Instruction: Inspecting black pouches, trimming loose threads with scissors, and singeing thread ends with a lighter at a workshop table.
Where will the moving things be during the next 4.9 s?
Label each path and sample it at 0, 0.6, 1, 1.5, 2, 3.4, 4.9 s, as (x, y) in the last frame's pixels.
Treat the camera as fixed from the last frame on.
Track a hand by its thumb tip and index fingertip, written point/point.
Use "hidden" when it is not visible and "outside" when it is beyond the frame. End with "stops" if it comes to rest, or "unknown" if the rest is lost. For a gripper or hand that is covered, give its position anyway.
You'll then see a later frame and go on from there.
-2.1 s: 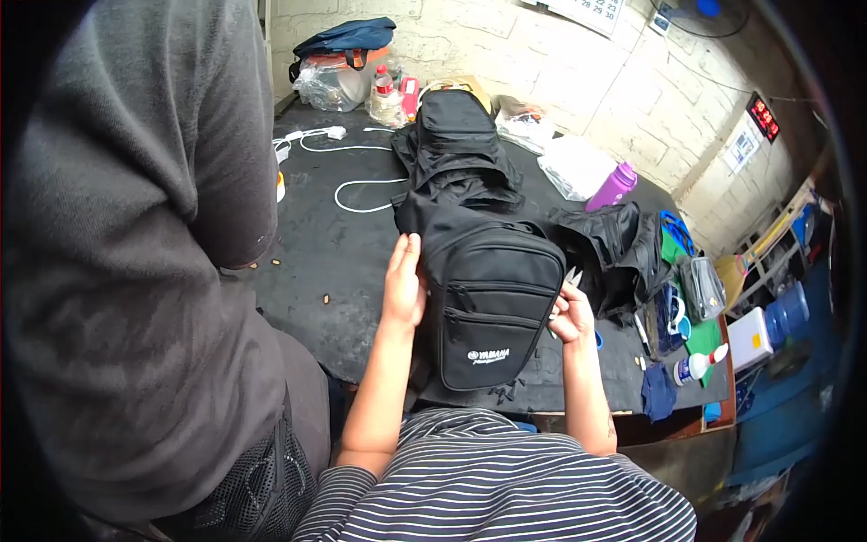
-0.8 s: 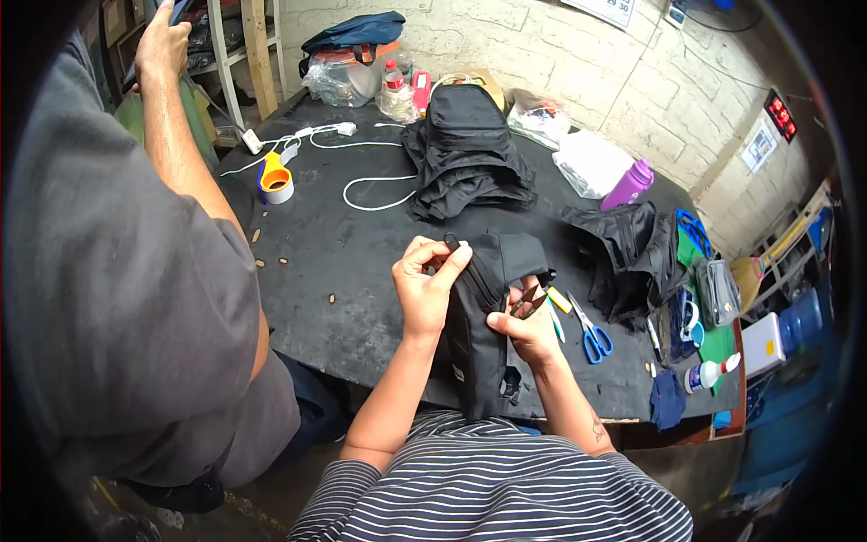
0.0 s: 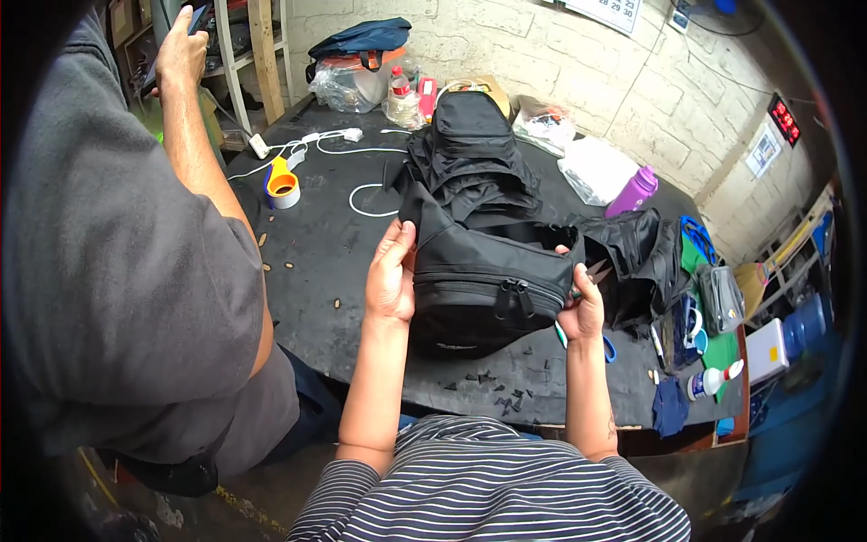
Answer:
black Yamaha pouch with strap: (488, 287) (493, 274) (491, 266) (492, 262) (488, 269) (488, 284) (470, 279)
small green thread snips: (592, 278) (603, 260) (569, 259) (579, 256) (579, 273) (585, 278) (568, 276)
left hand: (403, 224)/(418, 213) (399, 222)/(405, 215) (412, 198)/(420, 195) (427, 207)/(412, 196) (386, 225)/(392, 210) (426, 244)/(405, 211) (392, 221)/(400, 210)
right hand: (578, 265)/(565, 250) (582, 244)/(594, 229) (575, 227)/(579, 216) (567, 240)/(564, 228) (571, 257)/(565, 243) (563, 269)/(571, 245) (546, 270)/(554, 243)

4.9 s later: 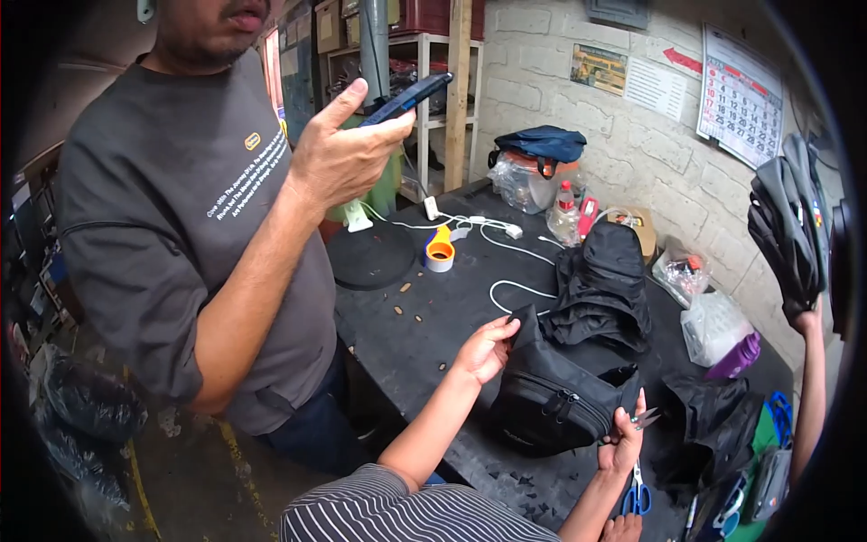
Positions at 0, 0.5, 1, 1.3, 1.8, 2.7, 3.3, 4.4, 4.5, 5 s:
black Yamaha pouch with strap: (555, 393) (549, 393) (549, 397) (548, 393) (546, 395) (562, 395) (562, 395) (550, 416) (549, 415) (556, 424)
small green thread snips: (637, 421) (629, 422) (626, 423) (626, 420) (627, 416) (646, 420) (648, 423) (634, 457) (628, 460) (617, 474)
left hand: (515, 322)/(525, 316) (505, 319)/(514, 315) (500, 324)/(508, 320) (499, 321)/(507, 317) (498, 322)/(506, 318) (520, 332)/(522, 309) (523, 331)/(525, 311) (590, 347)/(574, 336) (588, 349)/(572, 332) (589, 379)/(613, 352)
right hand: (619, 409)/(640, 389) (616, 410)/(629, 387) (613, 411)/(629, 390) (613, 408)/(628, 388) (614, 406)/(627, 386) (634, 410)/(656, 388) (636, 415)/(656, 390) (623, 456)/(649, 432) (610, 479)/(628, 458) (601, 446)/(637, 421)

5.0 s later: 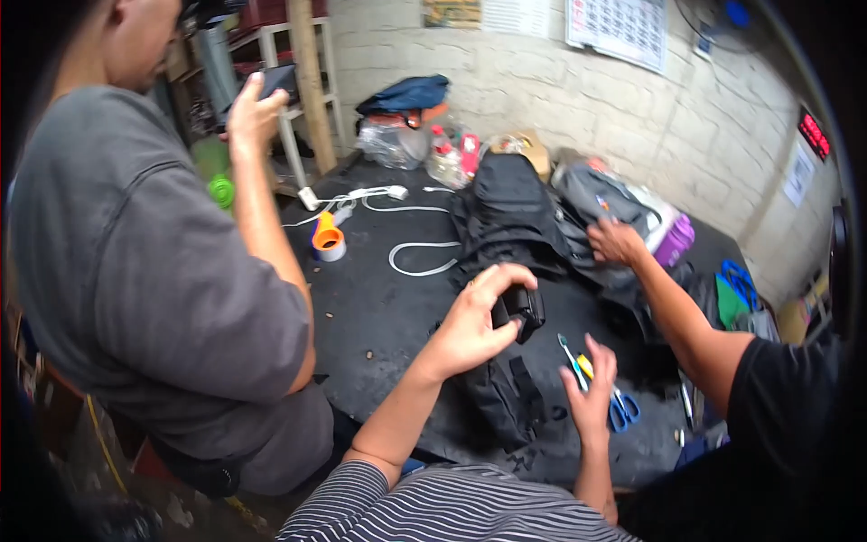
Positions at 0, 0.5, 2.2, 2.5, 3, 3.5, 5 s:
black Yamaha pouch with strap: (499, 379) (523, 387) (468, 418) (437, 433) (423, 439) (421, 432) (442, 432)
small green thread snips: (591, 393) (583, 413) stops
left hand: (516, 320)/(531, 285) (516, 333)/(543, 268) (513, 352)/(536, 331) (515, 371)/(519, 341) (487, 347)/(488, 323) (523, 356)/(510, 303) (534, 378)/(534, 299)
right hand: (562, 375)/(590, 339) (590, 333)/(622, 276) (549, 371)/(557, 339) (536, 390)/(555, 359) (620, 361)/(640, 347) (564, 353)/(576, 318) (515, 387)/(586, 275)

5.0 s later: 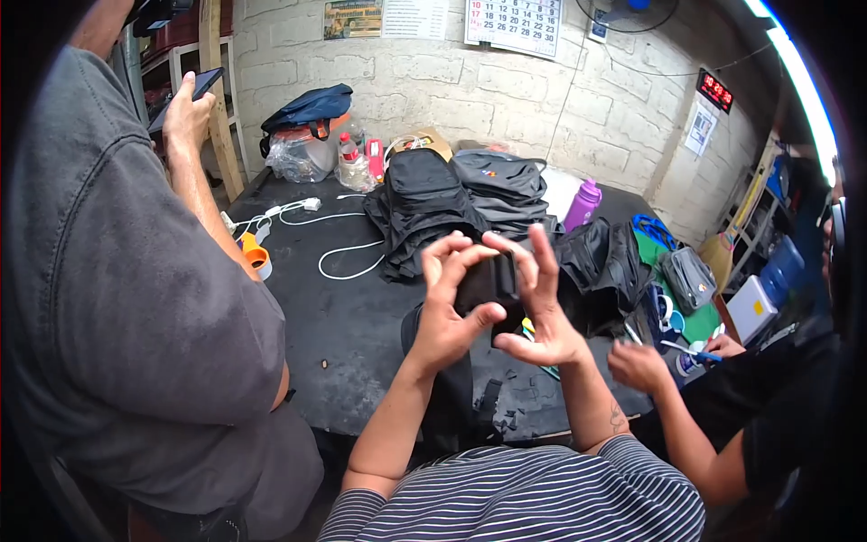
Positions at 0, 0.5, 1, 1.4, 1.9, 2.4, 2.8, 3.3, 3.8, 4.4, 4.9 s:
black Yamaha pouch with strap: (454, 386) (458, 363) (463, 351) (452, 367) (451, 359) (451, 359) (458, 362) (446, 365) (450, 354) (447, 357) (442, 371)
teal and white toothbrush: (528, 335) (528, 335) (528, 335) (528, 335) (528, 335) (528, 335) (521, 328) (523, 296) (494, 302) (482, 308) (317, 308)
left hand: (510, 321)/(488, 257) (449, 276)/(435, 243) (338, 292)/(338, 272) (322, 308)/(329, 300) (335, 324)/(311, 310) (460, 293)/(454, 270) (479, 299)/(468, 292) (464, 298)/(451, 275) (474, 302)/(453, 265) (464, 295)/(429, 258) (425, 291)/(404, 269)
right hand: (494, 338)/(532, 224) (565, 264)/(579, 223) (569, 271)/(571, 267) (539, 273)/(568, 256) (532, 284)/(544, 272) (542, 341)/(549, 337) (531, 351)/(539, 344) (537, 327)/(534, 311) (515, 332)/(508, 317) (509, 330)/(502, 314) (381, 323)/(362, 300)

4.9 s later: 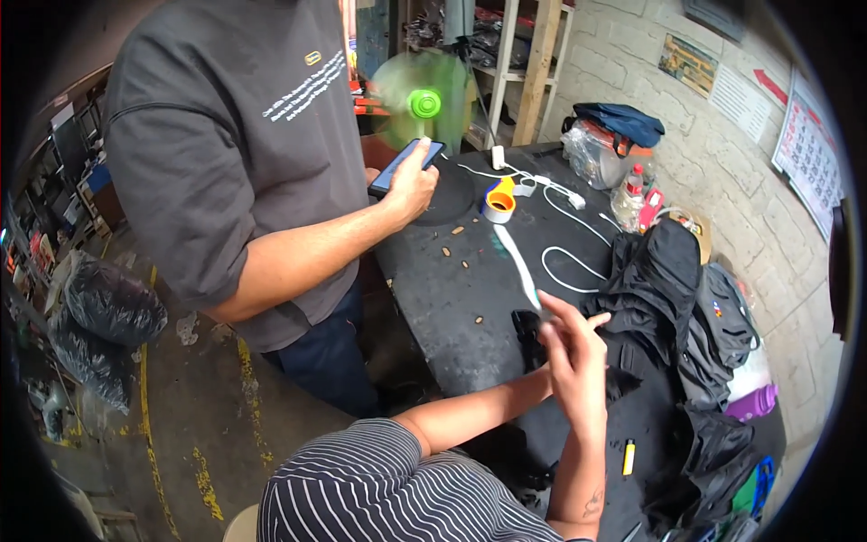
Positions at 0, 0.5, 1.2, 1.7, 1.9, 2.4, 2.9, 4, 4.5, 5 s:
black Yamaha pouch with strap: (545, 413) (565, 415) (558, 411) stops
teal and white toothbrush: (523, 275) (639, 406) (643, 414) (626, 447) stops
left hand: (600, 346)/(602, 315) (617, 379)/(630, 350) (611, 378)/(624, 347) (523, 296)/(520, 283) (507, 281)/(504, 269) (505, 272)/(500, 269) (517, 259)/(499, 229) (538, 291)/(528, 275) (509, 313)/(508, 297) (498, 331)/(500, 316)
right hand: (551, 334)/(556, 304) (623, 434)/(623, 421) (622, 443)/(627, 439) (611, 466)/(614, 465) (605, 464)/(608, 464) (605, 465)/(605, 467) (604, 464)/(604, 467) (610, 464)/(612, 464) (618, 460)/(621, 457) (613, 464)/(614, 462)

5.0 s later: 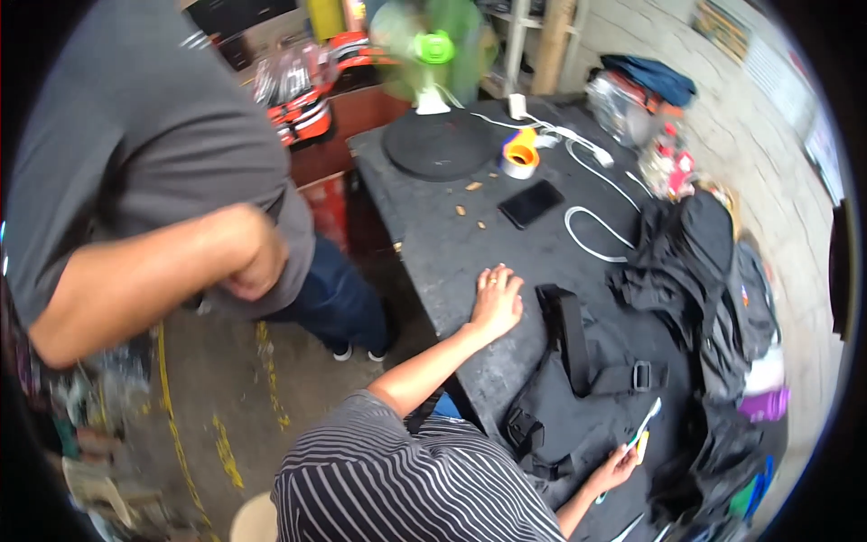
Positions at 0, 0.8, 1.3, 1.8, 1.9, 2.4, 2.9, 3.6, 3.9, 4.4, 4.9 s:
teal and white toothbrush: (639, 431) (625, 436) (633, 436) (635, 434) (636, 431) (644, 434) (649, 432) (649, 443) (651, 444) (655, 444) (643, 445)

